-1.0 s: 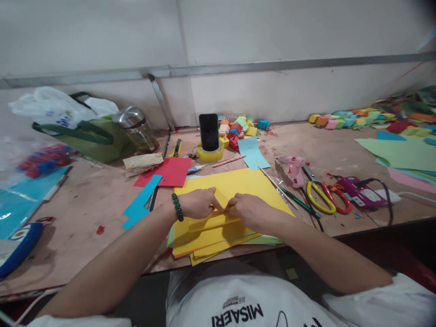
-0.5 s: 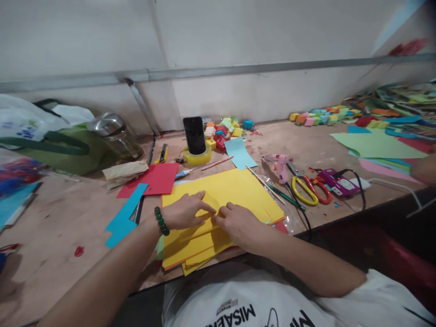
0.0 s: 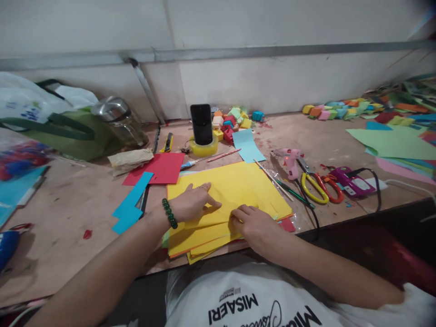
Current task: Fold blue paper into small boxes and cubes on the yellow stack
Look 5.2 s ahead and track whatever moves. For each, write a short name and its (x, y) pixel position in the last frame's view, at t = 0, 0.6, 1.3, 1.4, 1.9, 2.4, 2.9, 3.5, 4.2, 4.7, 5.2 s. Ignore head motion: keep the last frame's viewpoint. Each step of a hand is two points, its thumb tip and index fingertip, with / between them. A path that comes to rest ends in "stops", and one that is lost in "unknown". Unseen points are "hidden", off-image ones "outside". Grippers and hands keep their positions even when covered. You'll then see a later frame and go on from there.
left hand: (201, 206)/(214, 205) (205, 206)/(214, 207) (228, 251)/(221, 217) (219, 254)/(211, 219) (195, 257)/(187, 230) (175, 245)/(181, 233) (186, 187)/(178, 178) (182, 187)/(182, 182) (182, 184)/(179, 190) (185, 186)/(179, 194) (195, 200)/(198, 195)
right hand: (233, 228)/(228, 224) (248, 227)/(243, 222) (237, 232)/(231, 227) (238, 232)/(232, 230) (251, 224)/(240, 220) (263, 218)/(250, 219) (235, 200)/(236, 179) (237, 172)/(237, 161) (243, 173)/(246, 160) (239, 175)/(240, 163) (241, 183)/(235, 166)

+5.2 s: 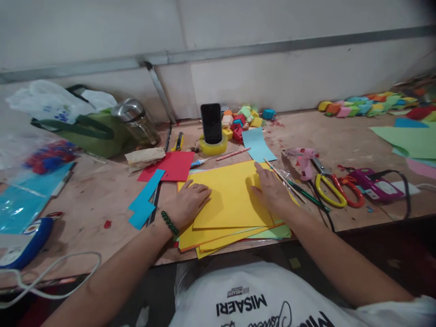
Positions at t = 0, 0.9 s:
left hand: (203, 197)/(206, 193) (201, 230)/(208, 194)
right hand: (250, 182)/(245, 164) (214, 231)/(201, 226)

